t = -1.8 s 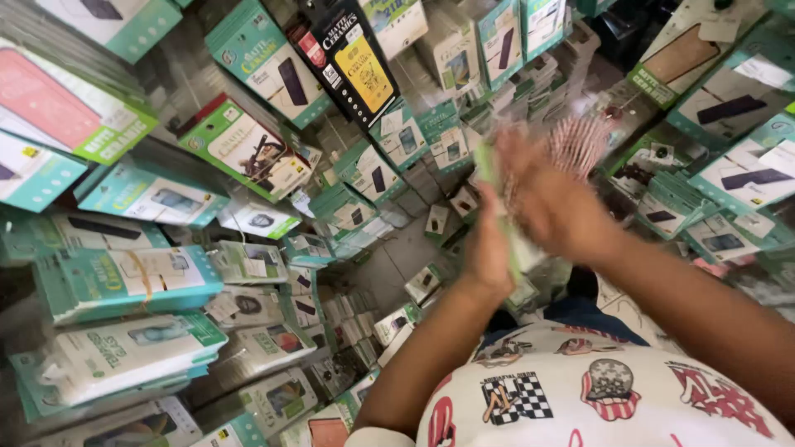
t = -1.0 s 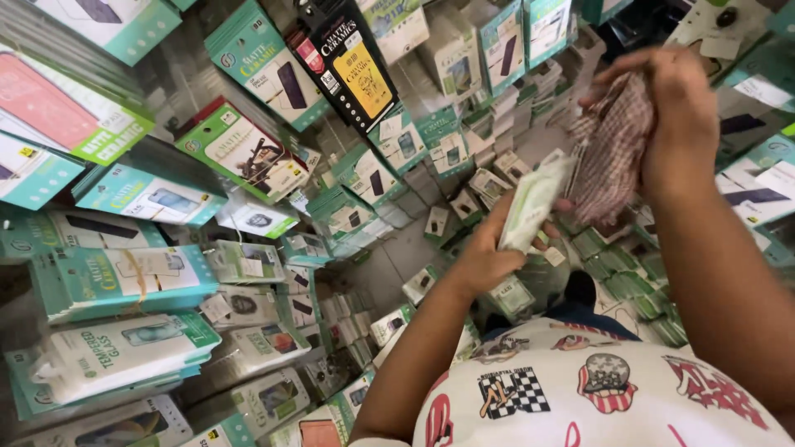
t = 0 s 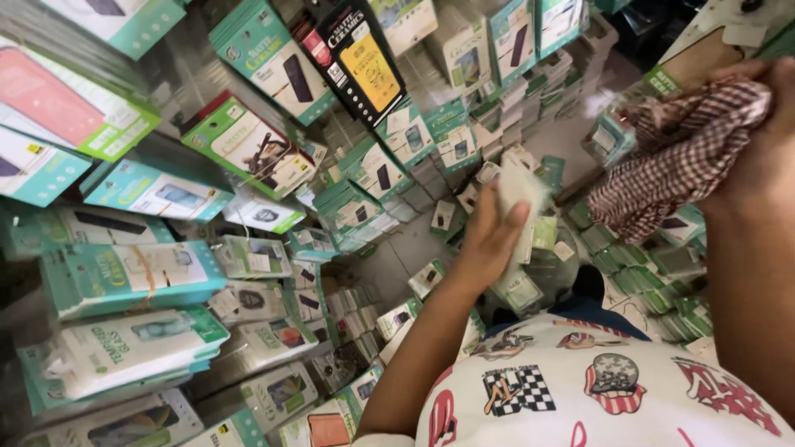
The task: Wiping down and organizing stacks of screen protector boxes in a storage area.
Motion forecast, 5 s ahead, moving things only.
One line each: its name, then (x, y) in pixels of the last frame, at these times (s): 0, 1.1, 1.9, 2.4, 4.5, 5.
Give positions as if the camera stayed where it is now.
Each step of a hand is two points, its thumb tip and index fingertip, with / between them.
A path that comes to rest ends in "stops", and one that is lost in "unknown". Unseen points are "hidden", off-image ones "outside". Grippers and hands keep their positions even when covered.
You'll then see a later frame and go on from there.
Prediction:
red and white checkered cloth: (677, 151) (645, 149) (585, 163) (578, 116) hidden (568, 231)
white and green screen protector box: (522, 199) (563, 213) (530, 149) (531, 86) hidden hidden
left hand: (522, 209)/(513, 184) (563, 228)/(558, 211) (506, 169)/(505, 140) (522, 112)/(516, 87) (511, 210)/(498, 190) (501, 263)/(488, 249)
right hand: (793, 70)/(728, 78) (576, 147)/(569, 164) (560, 147)/(565, 137) (558, 93)/(556, 73) unknown

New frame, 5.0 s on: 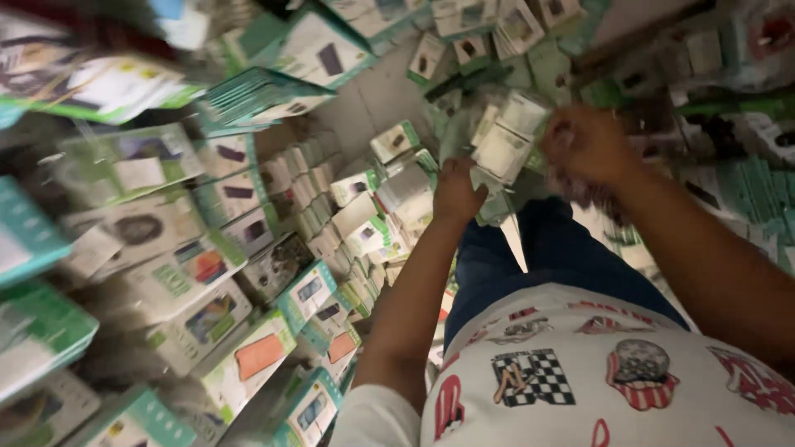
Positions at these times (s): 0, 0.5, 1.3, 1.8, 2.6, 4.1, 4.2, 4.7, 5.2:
red and white checkered cloth: (586, 192) (603, 273) (516, 214) (584, 187) (562, 212) (612, 213) (588, 261) (598, 283) (535, 273)
white and green screen protector box with colorful logo: (502, 151) (494, 148) (505, 197) (536, 383) outside outside outside outside outside
left hand: (484, 187)/(475, 165) (494, 177)/(475, 138) (432, 97)/(513, 104) (459, 132)/(527, 141) (479, 144)/(558, 173) (434, 155)/(526, 176) (509, 227)/(528, 238) (482, 210)/(533, 192) (457, 183)/(543, 195)
right hand: (555, 136)/(549, 131) (571, 233)/(577, 232) (498, 226)/(525, 197) (543, 202)/(584, 194) (563, 216)/(580, 175) (573, 250)/(560, 190) (571, 285)/(534, 260) (539, 323)/(544, 275) (531, 292)/(548, 258)

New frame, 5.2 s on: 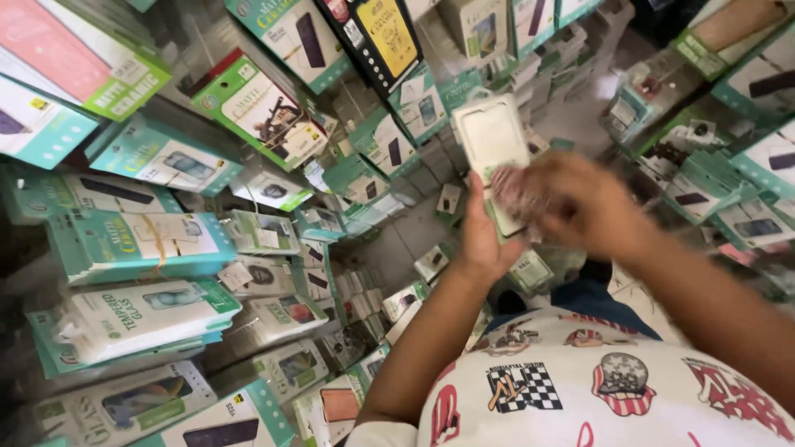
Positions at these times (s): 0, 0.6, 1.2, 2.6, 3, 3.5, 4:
red and white checkered cloth: (524, 195) (573, 170) (612, 195) (685, 173) (612, 203) (601, 206) (672, 140)
white and green screen protector box with colorful logo: (497, 161) (555, 170) (569, 202) (557, 213) (579, 222) (575, 229) (560, 199)
left hand: (469, 170)/(519, 165) (533, 194)/(559, 167) (578, 230)/(598, 180) (549, 194)/(548, 185) (586, 223)/(592, 176) (588, 224)/(603, 194) (546, 201)/(524, 171)
right hand: (529, 213)/(526, 180) (567, 172)/(569, 134) (646, 191)/(609, 141) (793, 90)/(729, 103) (621, 121)/(623, 151) (614, 122)/(601, 158) (780, 43)/(729, 52)

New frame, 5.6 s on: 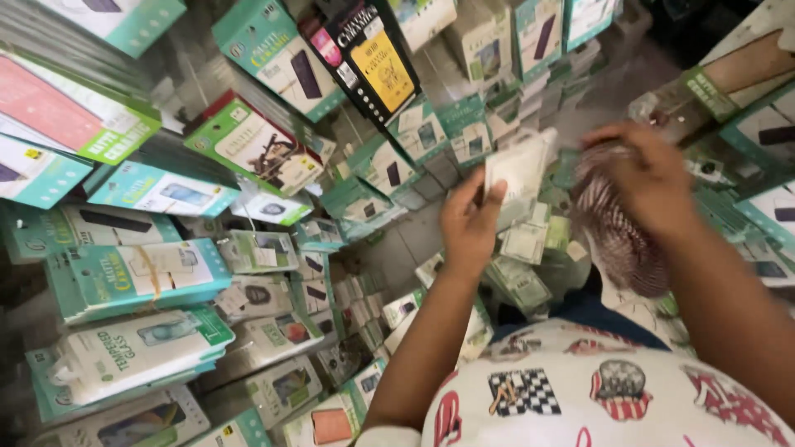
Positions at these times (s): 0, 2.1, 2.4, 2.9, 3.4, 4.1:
red and white checkered cloth: (617, 223) (522, 126) (633, 306) (676, 346) (539, 182) (483, 222)
white and green screen protector box with blue logo: hidden (500, 223) (500, 223) (512, 225) (517, 177) (454, 178)
left hand: (502, 195)/(493, 173) (497, 285)/(485, 272) (524, 274)/(498, 252) (530, 262)/(503, 237) (495, 219)/(504, 195) (438, 189)/(481, 177)
right hand: (598, 167)/(588, 140) (494, 123)/(506, 124) (555, 307)/(561, 300) (619, 304)/(629, 308) (533, 185)/(537, 150) (499, 228)/(478, 208)

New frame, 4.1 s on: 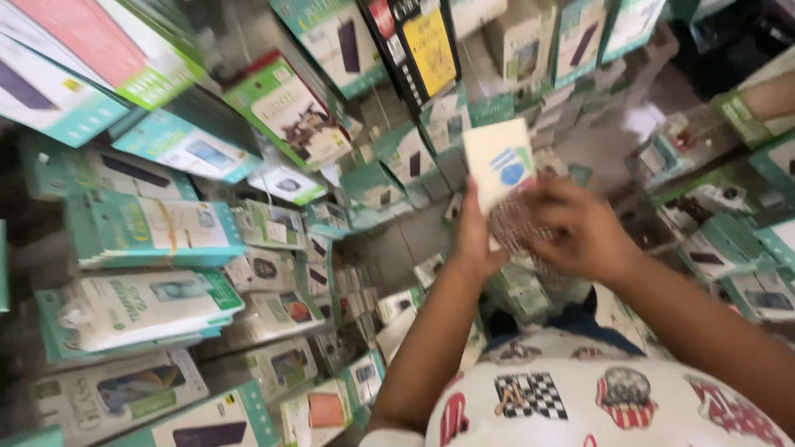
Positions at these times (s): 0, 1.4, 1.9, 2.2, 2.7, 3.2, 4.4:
red and white checkered cloth: (522, 223) (576, 201) (576, 230) (599, 257) (592, 190) (594, 208) (572, 217)
white and green screen protector box with blue logo: (502, 176) (547, 205) (557, 164) (588, 245) (564, 221) (559, 211) (559, 234)
left hand: (476, 185)/(520, 179) (510, 177)/(563, 176) (569, 211)/(509, 140) (484, 178)/(538, 206) (525, 214)/(547, 213) (508, 213)/(546, 207) (528, 195)/(561, 212)
right hand: (536, 232)/(520, 209) (562, 218)/(571, 188) (532, 241)/(573, 182) (596, 280)/(579, 225) (559, 215)/(606, 173) (550, 231)/(559, 207) (538, 207)/(548, 188)

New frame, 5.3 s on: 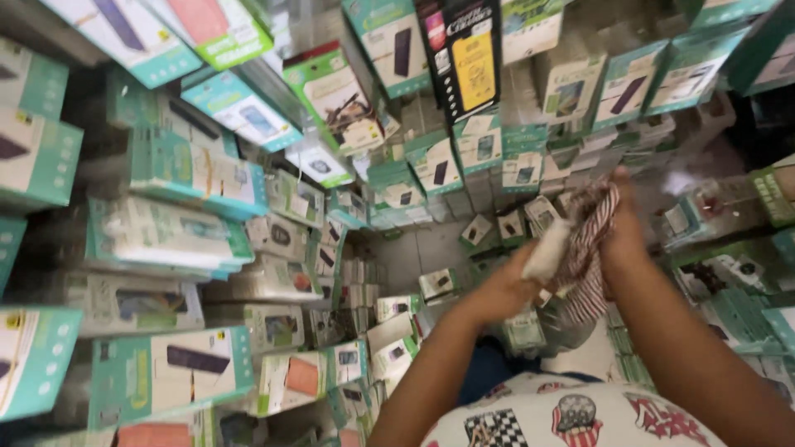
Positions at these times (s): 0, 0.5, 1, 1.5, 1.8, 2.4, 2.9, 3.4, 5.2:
red and white checkered cloth: (589, 248) (609, 221) (569, 233) (568, 230) (610, 216) (615, 229) (584, 212) (572, 218) outside
white and green screen protector box with blue logo: (549, 252) (544, 249) (542, 265) (542, 270) (537, 276) (519, 228) (538, 216) (528, 218) outside
left hand: (537, 281)/(545, 240) (532, 286)/(537, 233) (543, 246)/(539, 225) (547, 264)/(545, 245) (540, 258)/(544, 247) (514, 231)/(497, 210) (529, 237)/(533, 211) (528, 235)/(528, 227) (646, 50)/outside
right hand: (620, 174)/(599, 189) (658, 156)/(620, 168) (576, 186)/(578, 173) (576, 192)/(576, 190) (671, 156)/(645, 150) (634, 177)/(654, 159) (572, 205)/(583, 179) (569, 185)/(585, 167) outside

